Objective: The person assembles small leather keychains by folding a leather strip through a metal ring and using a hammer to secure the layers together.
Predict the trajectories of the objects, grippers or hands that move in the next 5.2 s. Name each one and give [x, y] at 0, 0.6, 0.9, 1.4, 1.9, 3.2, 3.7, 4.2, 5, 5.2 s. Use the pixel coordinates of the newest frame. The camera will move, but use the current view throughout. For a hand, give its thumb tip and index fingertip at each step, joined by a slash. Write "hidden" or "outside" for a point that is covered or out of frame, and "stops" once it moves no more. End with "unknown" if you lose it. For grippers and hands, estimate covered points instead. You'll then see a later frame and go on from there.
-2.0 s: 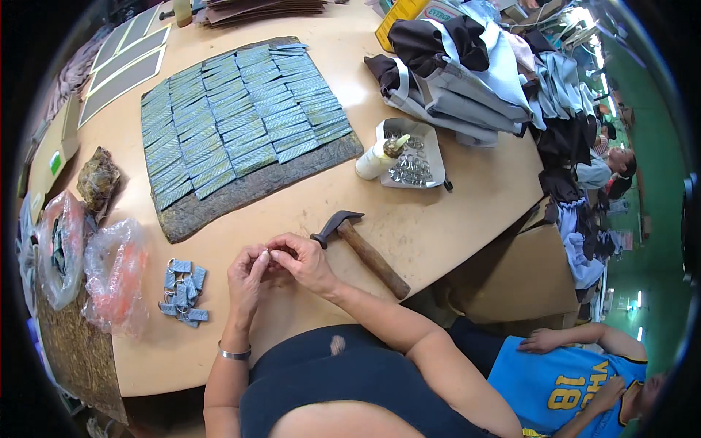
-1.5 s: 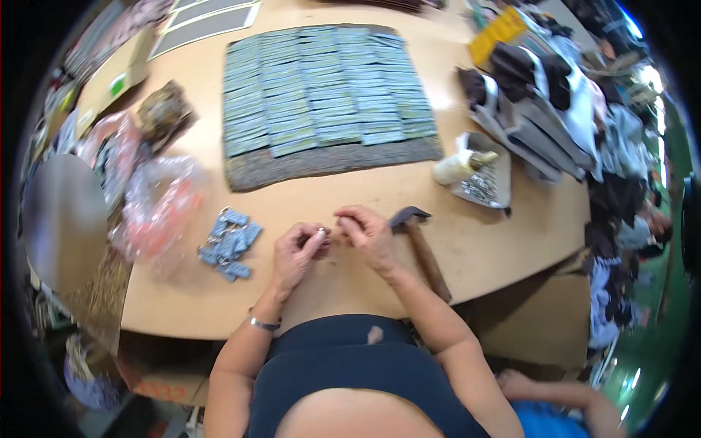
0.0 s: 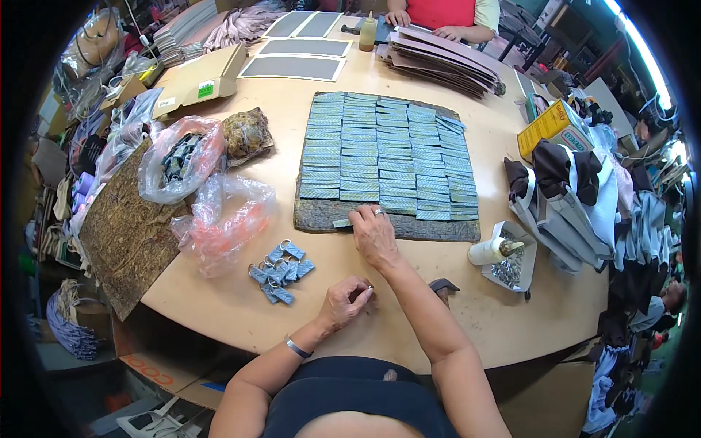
metal D-ring: [370, 288] [369, 288] [371, 286] [371, 243] [377, 261] [333, 228] [391, 287] [329, 243] [213, 269] [188, 275]
blue patterned leather strip: [344, 222] [361, 220] [384, 243] [386, 272] [390, 299] [400, 299] [418, 296] [410, 293] [390, 298] [395, 294]
crumpled clear and pink plastic bag: [225, 221] [225, 221] [225, 221] [225, 221] [225, 221] [225, 221] [225, 221] [225, 221] [162, 247] [182, 249]
left hand: [368, 291]/[366, 291] [365, 291]/[365, 288] [369, 290]/[366, 290] [363, 239]/[367, 243] [373, 255]/[375, 261] [327, 226]/[332, 230] [384, 279]/[387, 287] [320, 243]/[314, 240] [163, 253]/[160, 252] [176, 258]/[172, 252]
right hand: [358, 226]/[354, 217] [356, 232]/[360, 227] [380, 253]/[378, 247] [383, 277]/[379, 272] [392, 308]/[384, 296] [401, 304]/[390, 299] [422, 306]/[420, 291] [415, 300]/[412, 288] [397, 302]/[392, 294] [400, 299]/[396, 290]

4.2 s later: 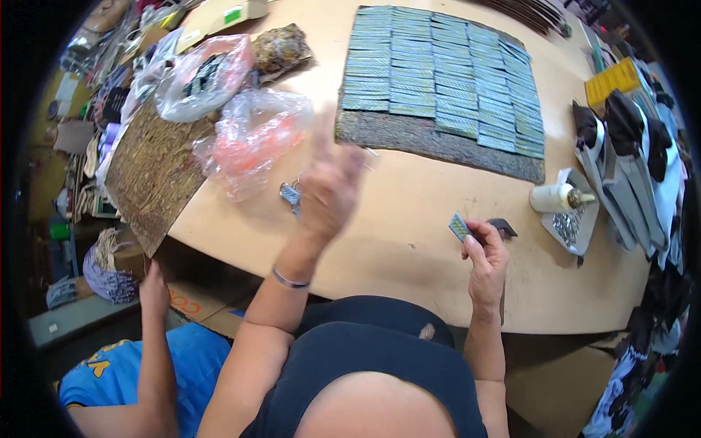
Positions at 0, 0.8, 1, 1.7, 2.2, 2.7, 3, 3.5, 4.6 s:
metal D-ring: [370, 159] [231, 193] [203, 202] [425, 225] [429, 237] [432, 239] [433, 240] [426, 230] [423, 225]
blue patterned leather strip: [462, 230] [437, 232] [444, 228] [437, 234] [429, 239] [429, 240] [430, 241] [438, 239] [441, 236]
crumpled clear and pink plastic bag: [255, 140] [175, 176] [188, 171] [169, 107] stops
left hand: [359, 159]/[352, 155] [180, 183]/[177, 182] [189, 185]/[185, 179] [418, 214]/[421, 225] [418, 222]/[423, 232] [421, 226]/[426, 233] [423, 229]/[428, 233] [427, 235]/[420, 229] [430, 230]/[421, 211]
right hand: [467, 239]/[465, 224] [445, 238]/[441, 228] [449, 235]/[446, 224] [449, 243]/[445, 230] [442, 246]/[436, 234] [439, 244]/[435, 236] [437, 242]/[434, 236] [446, 240]/[441, 231] [457, 243]/[459, 231]

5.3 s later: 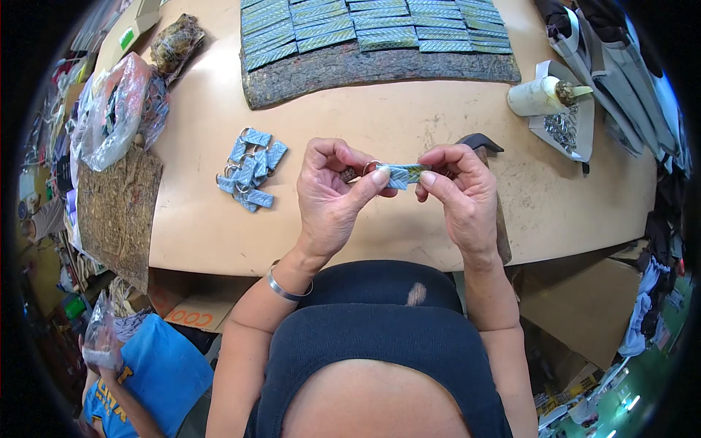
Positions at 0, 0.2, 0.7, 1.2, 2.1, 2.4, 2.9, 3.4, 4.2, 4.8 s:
metal D-ring: [372, 169] [373, 170] [371, 167] [372, 173] [373, 182] [369, 181] [369, 189] [369, 190] [411, 183] [390, 159]
blue patterned leather strip: [401, 175] [401, 175] [401, 173] [406, 170] [412, 183] [405, 184] [400, 190] [399, 193] [439, 189] [414, 160]
left hand: [381, 172]/[353, 155] [382, 172]/[350, 158] [380, 168]/[349, 161] [390, 174]/[379, 163] [395, 181]/[384, 165] [393, 180]/[377, 162] [393, 189]/[370, 172] [393, 191]/[368, 173] [433, 186]/[411, 170] [400, 158]/[396, 147]
right hand: [425, 176]/[423, 159] [426, 175]/[422, 158] [418, 181]/[420, 157] [403, 174]/[416, 131] [439, 175]/[412, 170] [429, 181]/[405, 175] [420, 182]/[409, 183] [416, 186]/[405, 188] [454, 189]/[441, 194] [465, 192]/[489, 167]

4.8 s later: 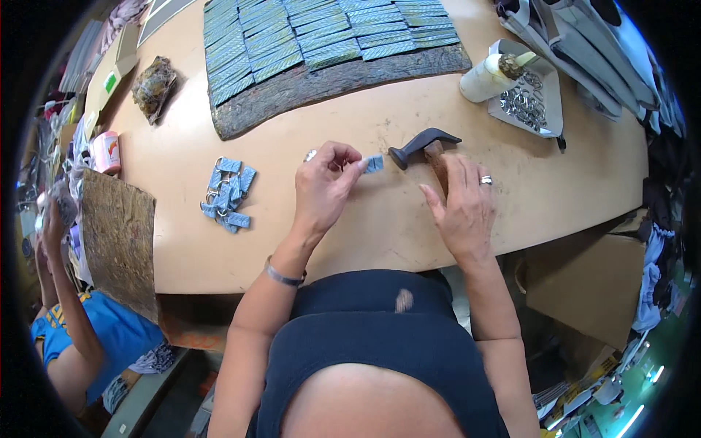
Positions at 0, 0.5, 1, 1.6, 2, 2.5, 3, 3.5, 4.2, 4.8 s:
blue patterned leather strip: [372, 164] [367, 156] [359, 157] [363, 156] [343, 155] [234, 183] hidden hidden hidden hidden
wooden-handled hammer: [440, 170] [430, 183] [397, 186] [398, 186] [421, 192] [423, 150] stops
blue patterned leather strip: hidden hidden hidden hidden hidden hidden hidden [344, 60] [346, 66] [332, 89]
left hand: [359, 164]/[354, 155] [355, 166]/[352, 160] [351, 162]/[349, 157] [347, 161]/[345, 155] [338, 165]/[336, 155] [227, 187]/[221, 173] [275, 125]/[274, 117] [334, 73]/[327, 58] [327, 83]/[327, 70] [314, 85]/[326, 75]
right hand: [430, 188]/[449, 160] [433, 190]/[439, 156] [415, 191]/[396, 159] [423, 181]/[409, 146] [437, 179]/[440, 149] [533, 106]/[534, 95] [542, 102]/[545, 98] [370, 195]/[364, 184] [344, 89]/[340, 77] [341, 102]/[337, 82]

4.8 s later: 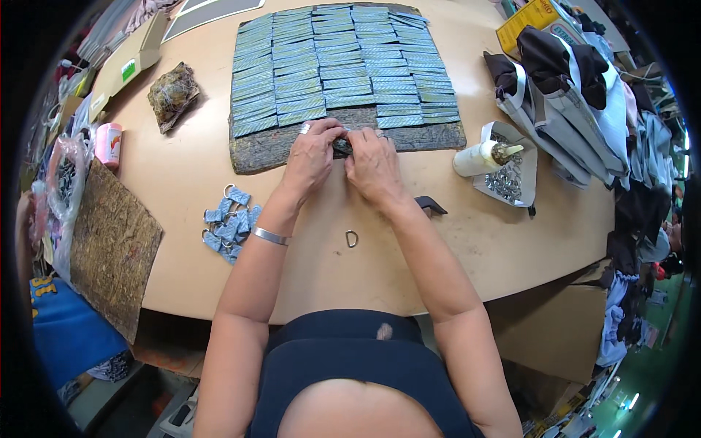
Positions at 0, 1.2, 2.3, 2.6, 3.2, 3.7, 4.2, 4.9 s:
metal D-ring: [352, 239] [352, 239] [359, 238] [360, 240] [370, 245] [372, 246] [369, 245] [364, 244]
blue patterned leather strip: [342, 146] [388, 242] [379, 243] [372, 250] [370, 251] [368, 252] [369, 250] [379, 252]
left hand: [329, 140]/[341, 132] [345, 226]/[347, 214] [353, 229]/[358, 229] [356, 231]/[360, 231] [364, 243]/[366, 239] [367, 248]/[367, 242] [369, 248]/[370, 243] [368, 247]/[357, 246]
right hand: [349, 160]/[349, 141] [400, 252]/[386, 235] [387, 247]/[380, 239] [382, 253]/[374, 247] [379, 254]/[372, 248] [380, 255]/[372, 251] [379, 252]/[373, 248] [392, 253]/[385, 240]

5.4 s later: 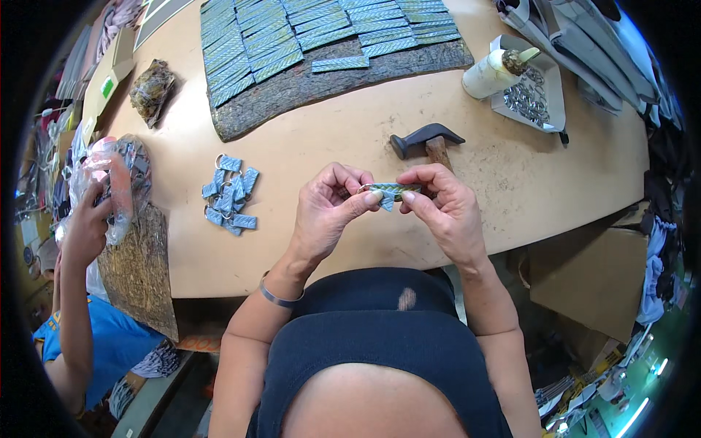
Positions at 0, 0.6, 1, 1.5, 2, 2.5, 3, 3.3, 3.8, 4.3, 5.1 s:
metal D-ring: [366, 191] [365, 188] [366, 188] [361, 191] [356, 194] [357, 207] [365, 212] [365, 213] hidden hidden hidden
blue patterned leather strip: [390, 194] [389, 193] [395, 191] [399, 193] [397, 194] [394, 201] [394, 209] [393, 210] [387, 208] [386, 204] [383, 200]
left hand: [374, 195]/[355, 190] [374, 190]/[357, 191] [378, 190]/[358, 190] [384, 197]/[368, 177] [375, 191]/[361, 180] [379, 203]/[363, 192] [385, 208]/[369, 202] [385, 210]/[370, 204] [382, 208]/[370, 201] [376, 204]/[361, 196] [371, 195]/[357, 190]
right hand: [410, 195]/[402, 179] [407, 195]/[399, 180] [398, 203]/[399, 175] [396, 200]/[402, 158] [428, 185]/[402, 177] [414, 201]/[396, 190] [405, 210]/[400, 196] [405, 210]/[401, 200] [399, 202]/[396, 201] [400, 195]/[386, 193] [397, 193]/[387, 207]

